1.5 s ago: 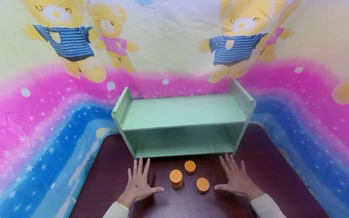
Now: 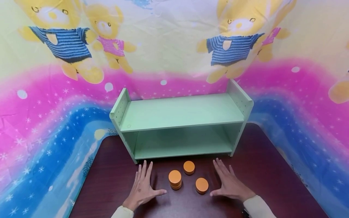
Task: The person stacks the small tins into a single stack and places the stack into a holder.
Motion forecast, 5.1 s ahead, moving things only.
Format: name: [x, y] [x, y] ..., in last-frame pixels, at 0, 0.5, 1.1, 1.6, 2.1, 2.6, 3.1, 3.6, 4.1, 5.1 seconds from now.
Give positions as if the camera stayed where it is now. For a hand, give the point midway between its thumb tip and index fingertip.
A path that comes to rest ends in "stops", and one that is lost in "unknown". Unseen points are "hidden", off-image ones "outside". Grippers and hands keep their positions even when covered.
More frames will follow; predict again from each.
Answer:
left hand: [160, 176] [162, 177] [165, 176] [167, 178] [169, 178] [172, 180] [174, 180] stops
right hand: [214, 178] [213, 179] [211, 179] [209, 182] [208, 183] [206, 184] [205, 185] [205, 185] [206, 187] [205, 183]

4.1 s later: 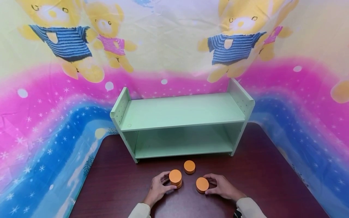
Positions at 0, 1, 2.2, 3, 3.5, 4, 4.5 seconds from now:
small round orange tin: [202, 185] [202, 181] [199, 175] [193, 172] [191, 172] [188, 172] [186, 172]
right hand: [206, 186] [205, 182] [202, 175] [197, 172] [194, 172] [191, 173] [189, 172]

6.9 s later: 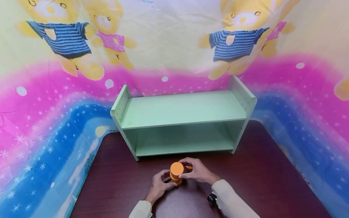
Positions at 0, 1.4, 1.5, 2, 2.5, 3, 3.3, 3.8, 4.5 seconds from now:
right hand: [180, 171] [179, 171] [179, 171] [179, 171] [182, 171] [185, 170] [187, 169] [188, 169] [190, 166]

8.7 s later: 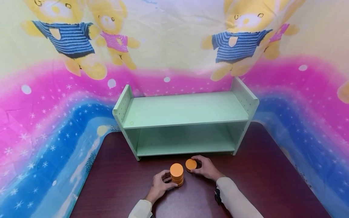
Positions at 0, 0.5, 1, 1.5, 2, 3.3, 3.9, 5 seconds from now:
small round orange tin: [191, 165] [191, 165] [191, 165] [191, 164] [191, 163] [190, 161] [190, 160] [188, 157]
right hand: [193, 165] [192, 165] [193, 165] [193, 164] [193, 163] [192, 162] [192, 160] [190, 157]

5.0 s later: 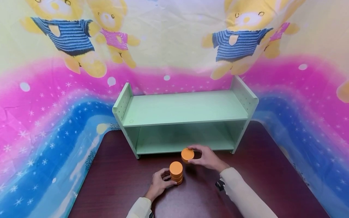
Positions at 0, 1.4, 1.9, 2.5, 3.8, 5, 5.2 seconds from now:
small round orange tin: [188, 156] [182, 157] [179, 160] [176, 164] stops
right hand: [189, 156] [184, 158] [181, 161] [177, 164] [177, 165] [183, 173] [183, 174]

